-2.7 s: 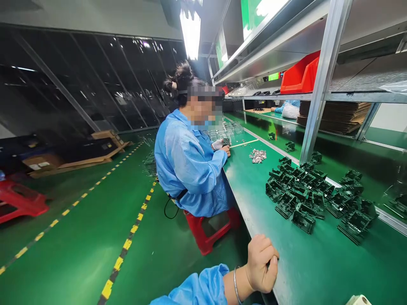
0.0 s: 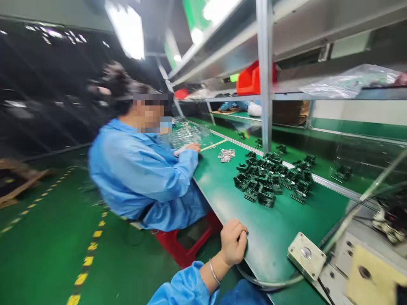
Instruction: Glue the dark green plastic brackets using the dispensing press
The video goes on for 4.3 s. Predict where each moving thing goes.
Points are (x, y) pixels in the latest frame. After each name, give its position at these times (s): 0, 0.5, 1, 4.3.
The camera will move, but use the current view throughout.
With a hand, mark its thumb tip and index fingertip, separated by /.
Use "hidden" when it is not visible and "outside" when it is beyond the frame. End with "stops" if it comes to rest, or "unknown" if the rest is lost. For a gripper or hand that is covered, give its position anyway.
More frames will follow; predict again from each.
dark green plastic bracket: hidden outside outside (356, 270)

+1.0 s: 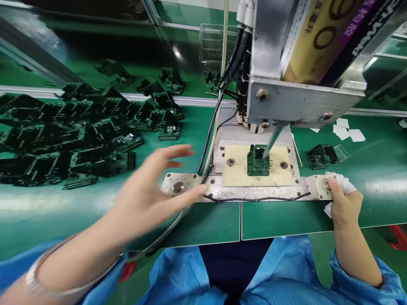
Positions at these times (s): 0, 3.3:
dark green plastic bracket: (258, 160) (220, 174)
left hand: (202, 187)/(188, 150) (226, 174)/(225, 155)
right hand: (328, 177)/(325, 177) (331, 185)/(323, 184)

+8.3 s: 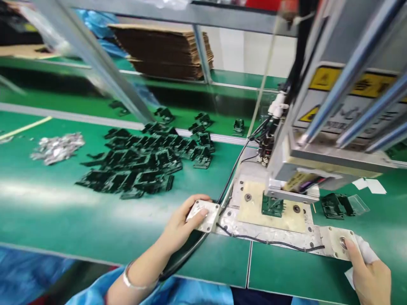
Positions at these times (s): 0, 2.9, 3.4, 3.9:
right hand: (347, 237)/(346, 240) (348, 235)/(344, 230) stops

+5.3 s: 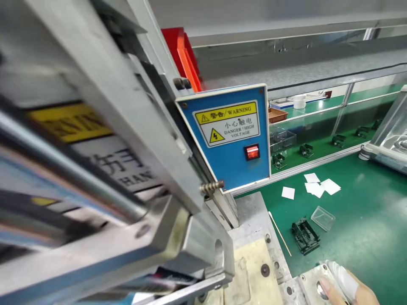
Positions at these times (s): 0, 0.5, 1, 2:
dark green plastic bracket: hidden hidden outside (238, 276)

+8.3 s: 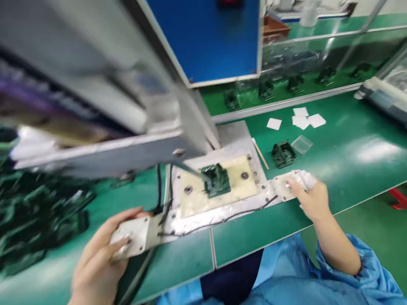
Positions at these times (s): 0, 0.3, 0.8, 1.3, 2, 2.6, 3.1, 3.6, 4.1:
left hand: (134, 228)/(143, 208) (133, 237)/(140, 209) (136, 233)/(143, 210) (139, 229)/(142, 210) (140, 229)/(141, 210) (142, 228)/(144, 210) (141, 230)/(141, 207) (132, 235)/(137, 206) (132, 234)/(135, 208)
right hand: (288, 180)/(291, 181) (294, 177)/(295, 175) (296, 176)/(299, 176) (295, 177)/(296, 174) (294, 177)/(296, 176) (295, 177)/(296, 176) (294, 177)/(297, 175) (296, 177)/(301, 182) (298, 177)/(300, 181)

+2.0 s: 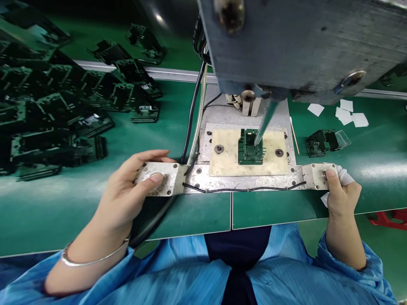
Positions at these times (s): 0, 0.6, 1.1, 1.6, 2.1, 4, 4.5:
left hand: (166, 171)/(166, 153) (169, 171)/(168, 153) (169, 172)/(166, 149) (159, 174)/(163, 147) (158, 173)/(161, 149) unknown
right hand: (327, 169)/(323, 169) (327, 169)/(322, 169) (326, 169)/(324, 168) (329, 169)/(326, 176) (333, 169)/(325, 175) (319, 170)/(312, 169) (320, 170)/(312, 174)

